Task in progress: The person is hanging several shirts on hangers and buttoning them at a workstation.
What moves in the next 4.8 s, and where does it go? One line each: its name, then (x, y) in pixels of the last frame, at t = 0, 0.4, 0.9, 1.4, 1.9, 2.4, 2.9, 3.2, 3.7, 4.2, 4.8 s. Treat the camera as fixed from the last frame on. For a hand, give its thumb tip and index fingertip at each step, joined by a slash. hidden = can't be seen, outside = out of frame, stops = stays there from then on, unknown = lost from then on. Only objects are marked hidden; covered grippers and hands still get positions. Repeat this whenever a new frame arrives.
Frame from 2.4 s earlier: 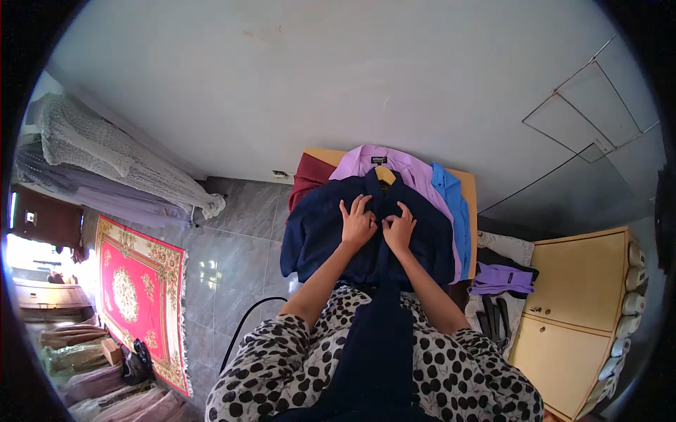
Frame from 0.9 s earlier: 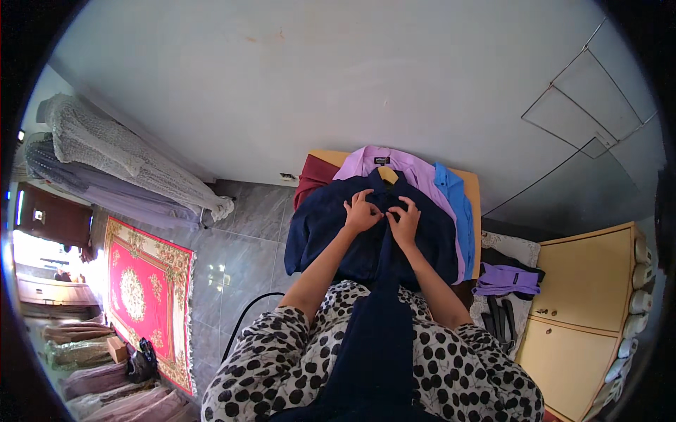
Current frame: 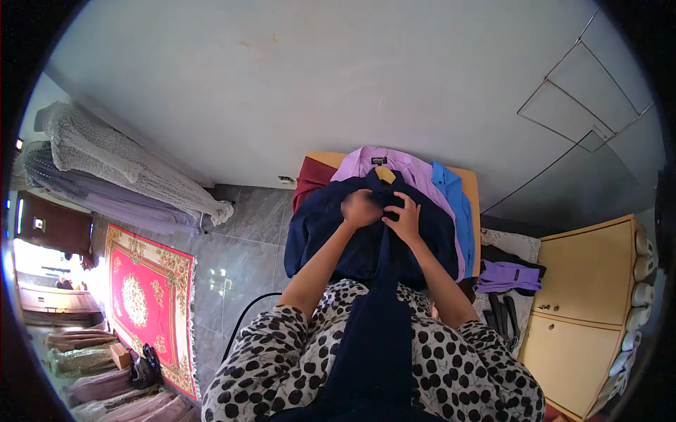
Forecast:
left hand: (381, 217)/(377, 215) (379, 217)/(378, 214) (378, 215)/(380, 207) (379, 214)/(378, 212) (380, 214)/(381, 211) (370, 237)/(372, 227) (369, 249)/(370, 243) (371, 248)/(369, 245) (375, 253)/(376, 247) stops
right hand: (383, 219)/(386, 212) (383, 218)/(387, 213) (383, 217)/(385, 213) (386, 215)/(390, 214) (385, 212)/(389, 211) (391, 232)/(396, 232) (388, 249)/(393, 248) (388, 253)/(392, 253) (384, 251)/(388, 248) stops

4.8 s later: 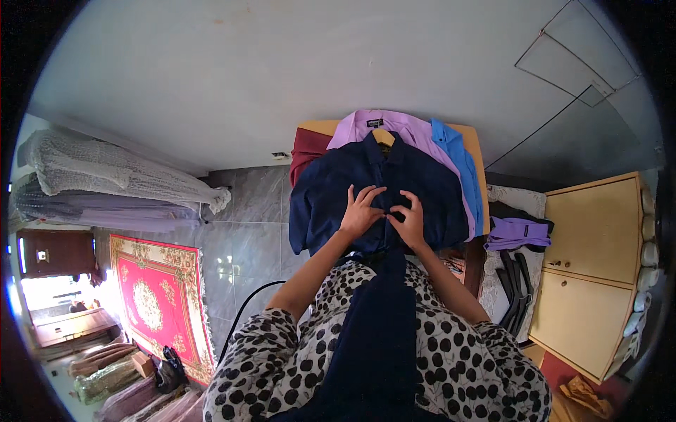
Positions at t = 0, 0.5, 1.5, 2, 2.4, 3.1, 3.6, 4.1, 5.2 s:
left hand: (381, 219)/(382, 215) (383, 216)/(385, 209) (382, 214)/(383, 208) (385, 212)/(389, 204) (384, 213)/(389, 207) (380, 216)/(389, 209) (378, 219)/(385, 214) (375, 222)/(381, 203) (348, 167)/(343, 155)
right hand: (389, 217)/(392, 211) (388, 215)/(390, 211) (388, 212)/(390, 210) (391, 209)/(393, 209) (392, 211)/(394, 210) (393, 211)/(394, 212) (391, 211)/(393, 212) (387, 219)/(396, 200) (415, 170)/(420, 159)

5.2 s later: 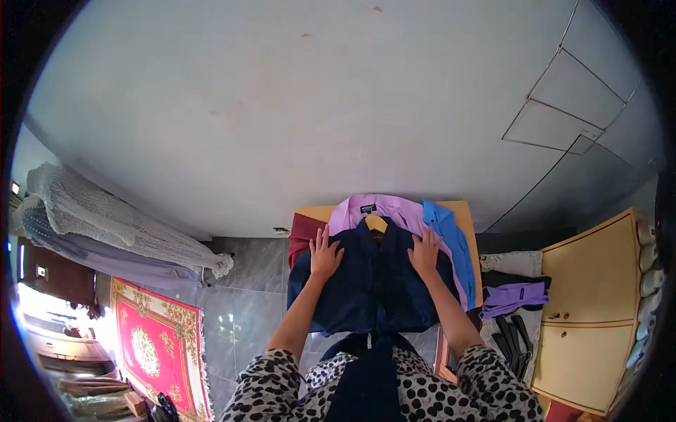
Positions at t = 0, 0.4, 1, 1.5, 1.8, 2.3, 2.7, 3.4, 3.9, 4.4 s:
navy blue shirt: (373, 279) (371, 279) (386, 274) (394, 239) (382, 265) (381, 265) (381, 265) (380, 269) stops
wooden hanger with metal hook: (376, 223) (375, 227) (383, 205) (395, 131) (387, 195) (389, 231) stops
left hand: (343, 251)/(338, 239) (341, 256)/(335, 245) (339, 232)/(334, 223) (333, 174)/(326, 163) (342, 216)/(338, 207) (364, 253)/(357, 244) (372, 275)/(368, 266) (376, 268)/(371, 265) (379, 268)/(375, 265) (380, 267)/(377, 263)
right hand: (408, 250)/(413, 239) (401, 251)/(407, 237) (422, 228)/(429, 218) (436, 158)/(442, 147) (418, 201)/(422, 192) (406, 233)/(412, 230) (388, 268)/(392, 268) (384, 263)/(388, 262) (383, 259)/(385, 256) (384, 260)/(383, 256)

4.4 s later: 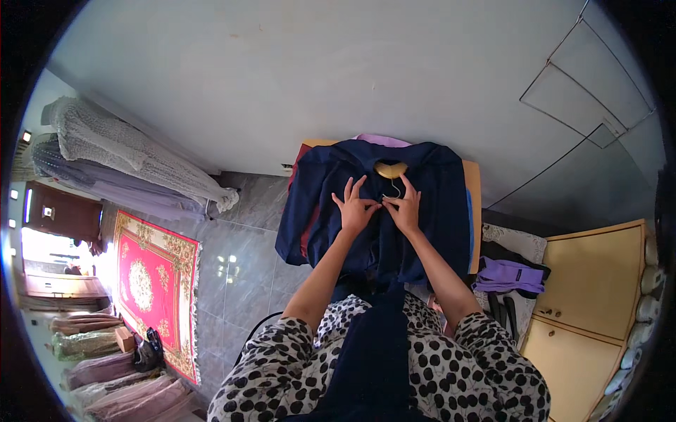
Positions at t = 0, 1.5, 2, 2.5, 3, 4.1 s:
left hand: (379, 209)/(376, 204) (379, 202)/(378, 196) (377, 200)/(376, 193) (376, 198)/(375, 193) (374, 195)/(374, 190) (379, 199)/(379, 193)

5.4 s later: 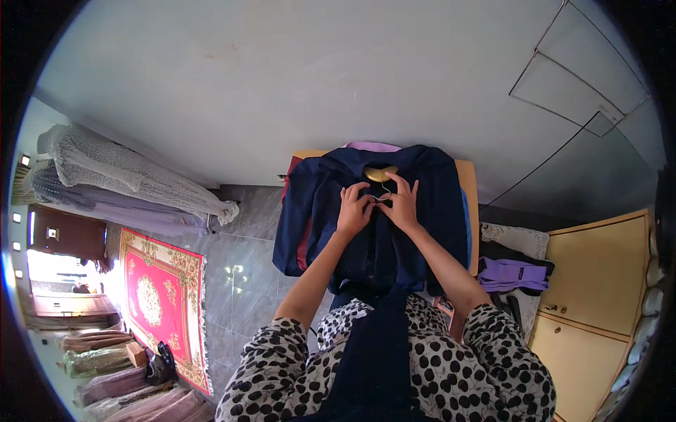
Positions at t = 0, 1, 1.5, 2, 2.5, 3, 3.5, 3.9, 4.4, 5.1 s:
wooden hanger with metal hook: (380, 173) (380, 173) (380, 173) (380, 173) (380, 173) (380, 173) (380, 173) (380, 173) (370, 186) (380, 191)
left hand: (373, 205)/(372, 199) (365, 259)/(365, 247) (364, 255)/(363, 252) (362, 255)/(361, 253) (363, 253)/(365, 245) (367, 246)/(366, 242) (369, 243)/(369, 238) (367, 238)/(370, 230) (366, 193)/(365, 188) (376, 238)/(375, 229)
right hand: (380, 205)/(382, 200) (380, 244)/(386, 245) (379, 249)/(384, 251) (372, 253)/(372, 249) (370, 254)/(374, 249) (373, 248)/(377, 246) (377, 241)/(379, 239) (376, 239)/(378, 235) (382, 232)/(389, 229) (387, 230)/(392, 228)

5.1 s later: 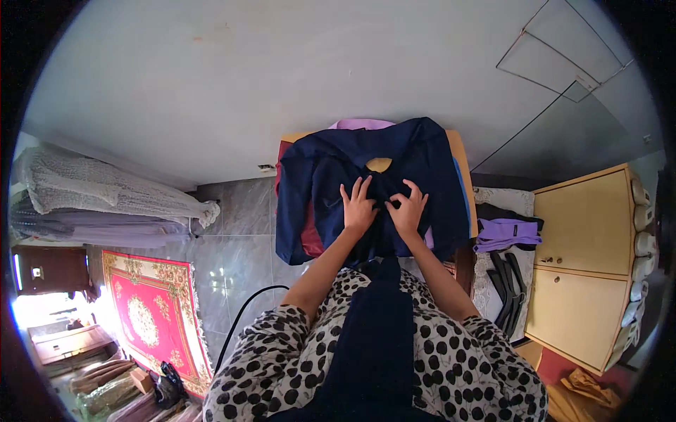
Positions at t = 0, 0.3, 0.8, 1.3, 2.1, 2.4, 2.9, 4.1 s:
left hand: (377, 212)/(374, 204) (371, 210)/(372, 203) (373, 210)/(372, 208) (375, 210)/(373, 208) (374, 209)/(372, 204) (376, 206)/(372, 205) (380, 208)/(379, 204) (364, 237)/(348, 206)
right hand: (387, 203)/(392, 200) (386, 200)/(392, 197) (381, 205)/(384, 201) (380, 211)/(385, 203) (382, 209)/(385, 203) (384, 205)/(385, 202) (388, 204)/(391, 199) (396, 226)/(404, 202)

